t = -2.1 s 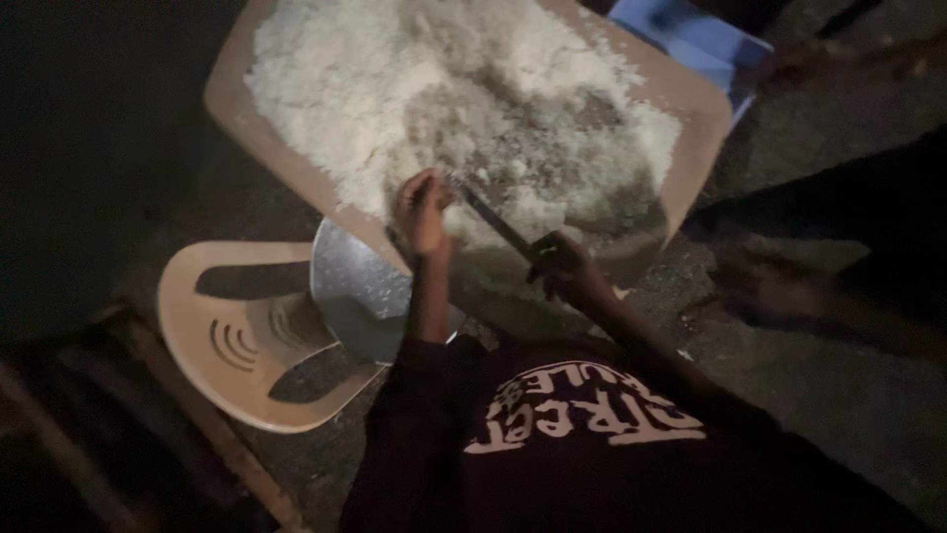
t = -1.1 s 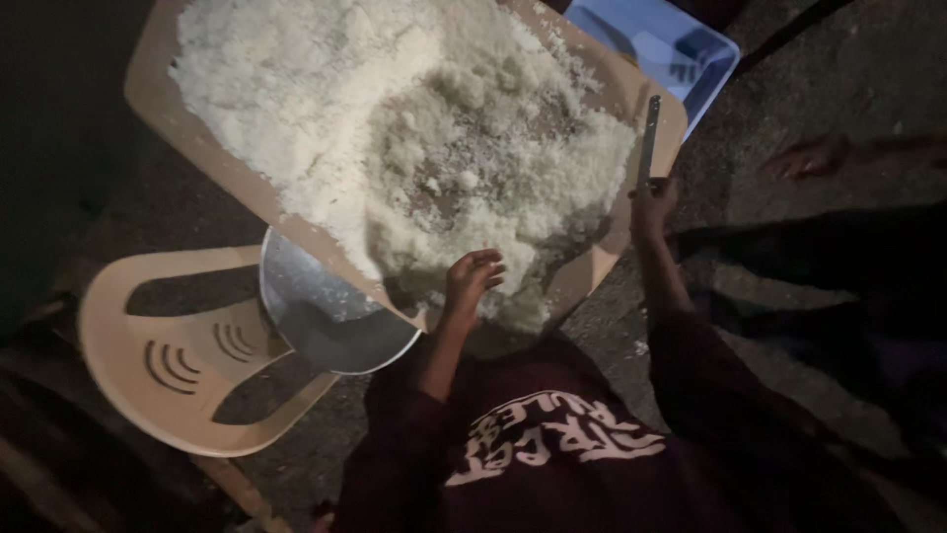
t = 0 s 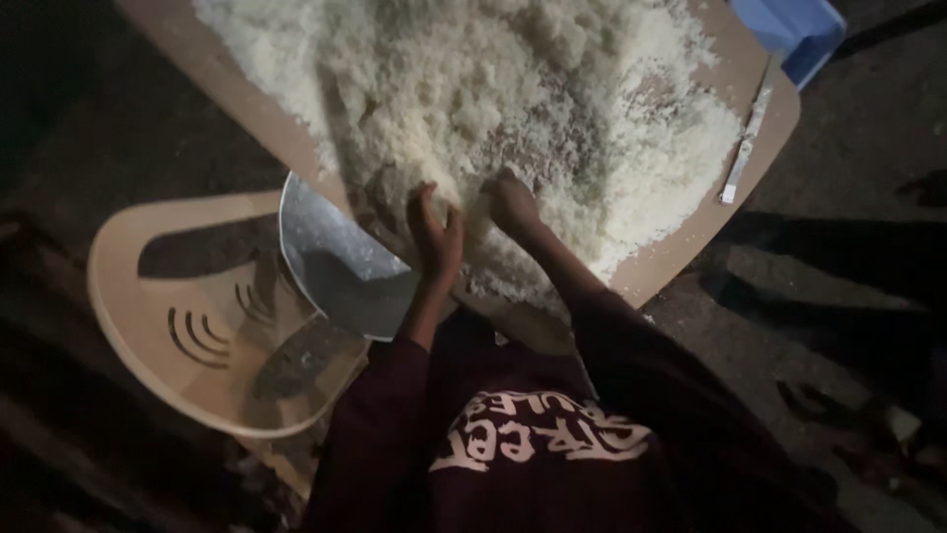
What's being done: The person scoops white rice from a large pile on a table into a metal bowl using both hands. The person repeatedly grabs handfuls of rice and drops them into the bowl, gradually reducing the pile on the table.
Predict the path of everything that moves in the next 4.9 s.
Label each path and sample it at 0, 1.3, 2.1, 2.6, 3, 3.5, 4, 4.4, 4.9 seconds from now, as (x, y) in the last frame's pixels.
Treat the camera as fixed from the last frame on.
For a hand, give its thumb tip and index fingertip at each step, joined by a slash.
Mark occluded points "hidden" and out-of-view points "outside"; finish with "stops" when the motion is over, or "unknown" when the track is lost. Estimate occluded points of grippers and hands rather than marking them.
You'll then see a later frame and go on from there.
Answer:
pile of white rice: (481, 111) (259, 122) (313, 115) (363, 124) (380, 125) (373, 133) (358, 142) (364, 152) (387, 132)
left hand: (453, 210)/(435, 190) (408, 177)/(395, 144) (400, 160)/(385, 137) (415, 162)/(404, 139) (423, 152)/(418, 142) (398, 116)/(418, 138) (412, 191)/(407, 171) (423, 150)/(431, 134) (419, 146)/(416, 129)
right hand: (496, 196)/(486, 191) (416, 182)/(441, 135) (429, 153)/(440, 140) (408, 210)/(417, 159) (447, 152)/(450, 153) (457, 136)/(453, 141) (416, 216)/(419, 210) (454, 117)/(448, 147) (438, 153)/(441, 129)

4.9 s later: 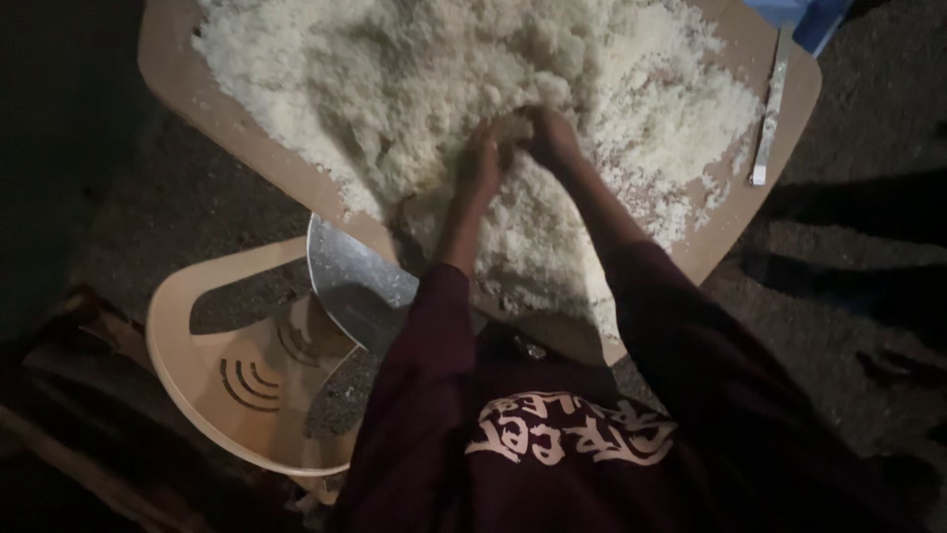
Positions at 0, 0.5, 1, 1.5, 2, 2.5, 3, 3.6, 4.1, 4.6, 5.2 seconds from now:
pile of white rice: (481, 111) (458, 103) (459, 91) (482, 102) (483, 103) (456, 91) (464, 121) (391, 129) (384, 141) (423, 127) (414, 148)
left hand: (493, 134)/(488, 118) (488, 137)/(480, 131) (497, 128)/(504, 117) (506, 139)/(506, 135) (501, 149)/(498, 128) (512, 154)/(511, 142) (519, 169)/(525, 160) (455, 186)/(452, 177) (347, 255)/(304, 256) (432, 226)/(403, 237) (408, 213)/(396, 215)
right hand: (515, 138)/(518, 113) (512, 130)/(513, 134) (514, 115)/(515, 113) (548, 93)/(549, 65) (522, 162)/(517, 146) (521, 166)/(510, 156) (566, 146)/(564, 138) (477, 181)/(462, 174) (571, 226)/(594, 200) (554, 205)/(589, 187) (534, 184)/(534, 168)

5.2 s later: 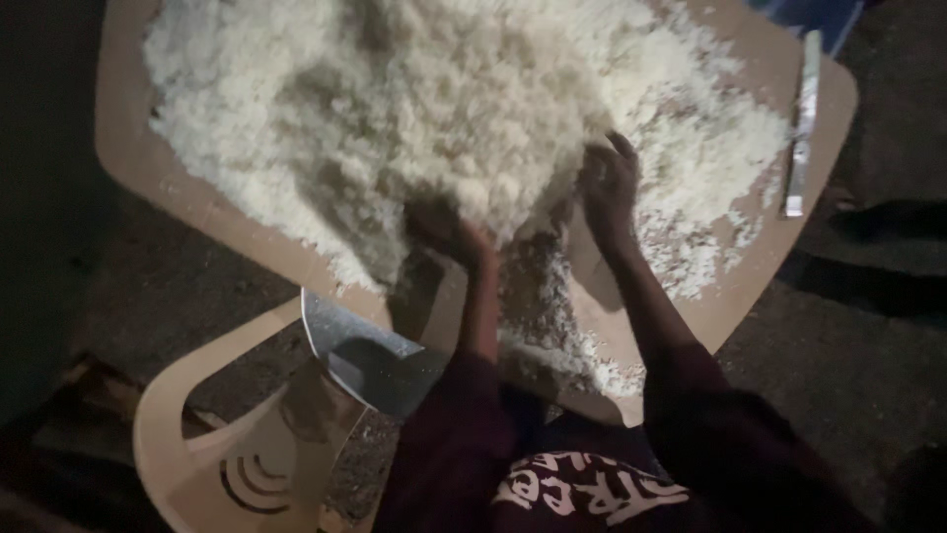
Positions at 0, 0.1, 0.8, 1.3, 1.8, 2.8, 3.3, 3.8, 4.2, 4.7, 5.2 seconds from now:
pile of white rice: (444, 116) (402, 123) (324, 137) (310, 206) (339, 284) hidden hidden hidden hidden hidden hidden
left hand: (433, 194)/(420, 192) (415, 234)/(396, 231) (300, 289)/(272, 293) (264, 285)/(233, 278) (349, 298)/(311, 289) (589, 333)/(588, 327) (630, 361)/(610, 326) (567, 461)/(544, 427) outside outside outside/(371, 496)
right hand: (588, 167)/(591, 148) (627, 173)/(633, 164) (483, 142)/(522, 104) (700, 58)/(699, 40) (657, 95)/(643, 51) (683, 277)/(699, 275) (680, 369)/(688, 319) (651, 406)/(638, 389) (512, 471)/(502, 432) (493, 490)/(507, 463) outside

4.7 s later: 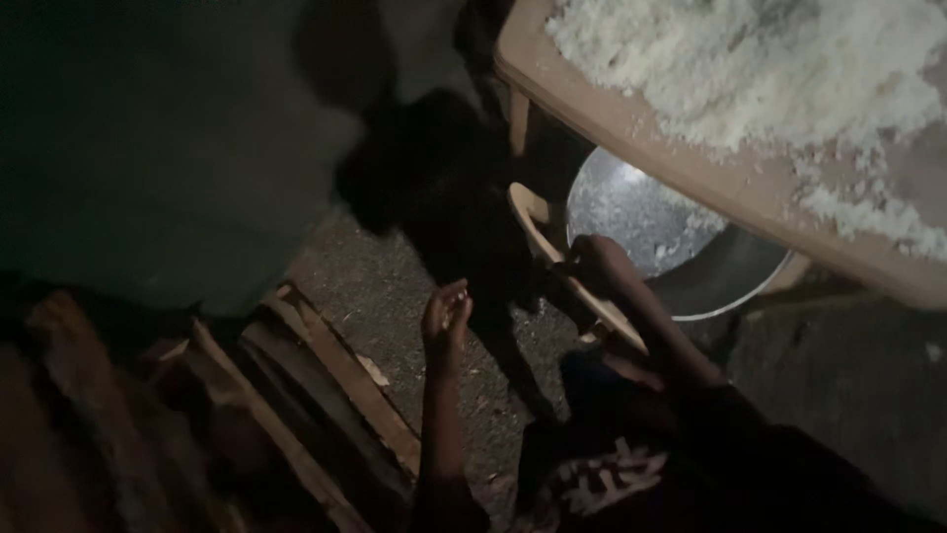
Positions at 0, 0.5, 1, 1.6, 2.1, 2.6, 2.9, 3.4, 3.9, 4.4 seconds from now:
pile of white rice: (755, 62) (755, 62) (755, 62) (755, 62) outside (908, 95) (901, 120) outside outside outside
left hand: (466, 302)/(466, 286) (495, 250)/(491, 233) (526, 169)/(523, 157) (545, 147)/(524, 113) (553, 131)/(524, 87) (546, 124)/(521, 76) (555, 123)/(530, 77) (598, 136)/(577, 85) (683, 140)/(684, 130) (826, 127)/(831, 102)
right hand: (559, 271)/(571, 262) (554, 336)/(561, 335) (625, 437)/(626, 431) (628, 281)/(641, 281) (604, 207)/(639, 229) (590, 205)/(625, 220) (585, 208)/(618, 225) (616, 193)/(638, 229) (714, 218)/(716, 194) (817, 157)/(837, 145)

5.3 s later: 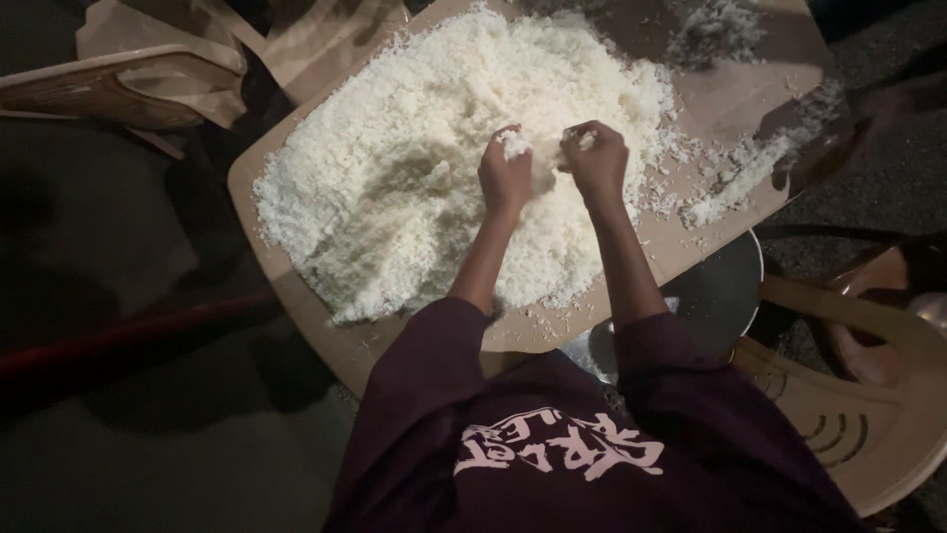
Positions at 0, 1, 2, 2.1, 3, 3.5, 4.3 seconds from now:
pile of white rice: (459, 163) (471, 149) (542, 135) (542, 137) (504, 163) (493, 171) (471, 177)
left hand: (530, 147)/(517, 127) (536, 175)/(525, 162) (526, 221)/(541, 197) (524, 230)/(536, 210) (576, 290)/(563, 257) (597, 284)/(584, 243) (588, 262)/(570, 237)
right hand: (565, 138)/(566, 136) (563, 178)/(574, 164) (617, 269)/(623, 253) (601, 278)/(607, 262) (611, 265)/(619, 240) (597, 266)/(603, 241) (599, 241)/(608, 212)

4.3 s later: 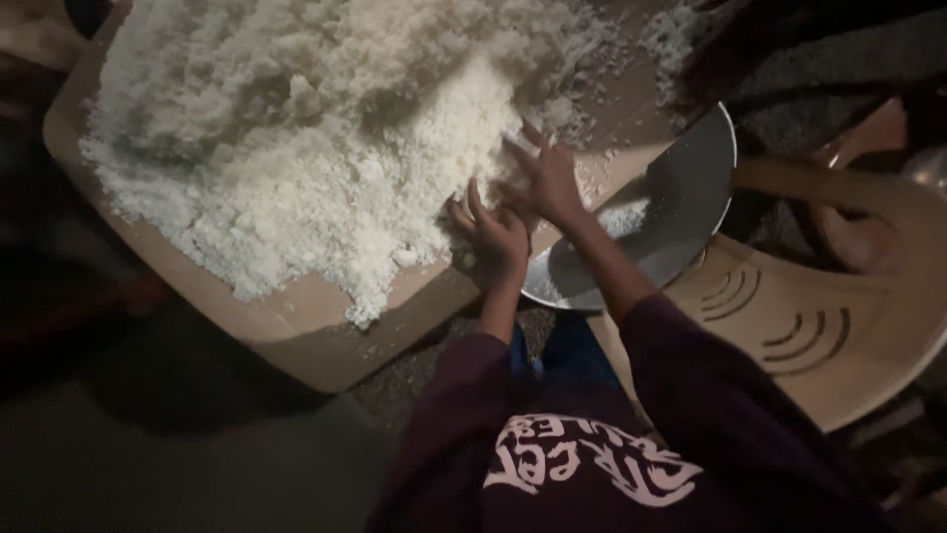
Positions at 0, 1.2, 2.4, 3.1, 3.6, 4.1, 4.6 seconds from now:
pile of white rice: (318, 133) (299, 160) (306, 161) (322, 156) (317, 161) (313, 166) (320, 157)
left hand: (498, 209)/(470, 184) (514, 177)/(502, 164) (487, 195)/(466, 168) (570, 196)/(558, 191) (509, 194)/(493, 168) (532, 234)/(503, 200) (609, 197)/(596, 185)
right hand: (507, 182)/(514, 141) (525, 166)/(517, 144) (511, 162)/(505, 136) (595, 176)/(593, 174) (571, 148)/(565, 135) (516, 220)/(515, 196) (625, 199)/(620, 194)

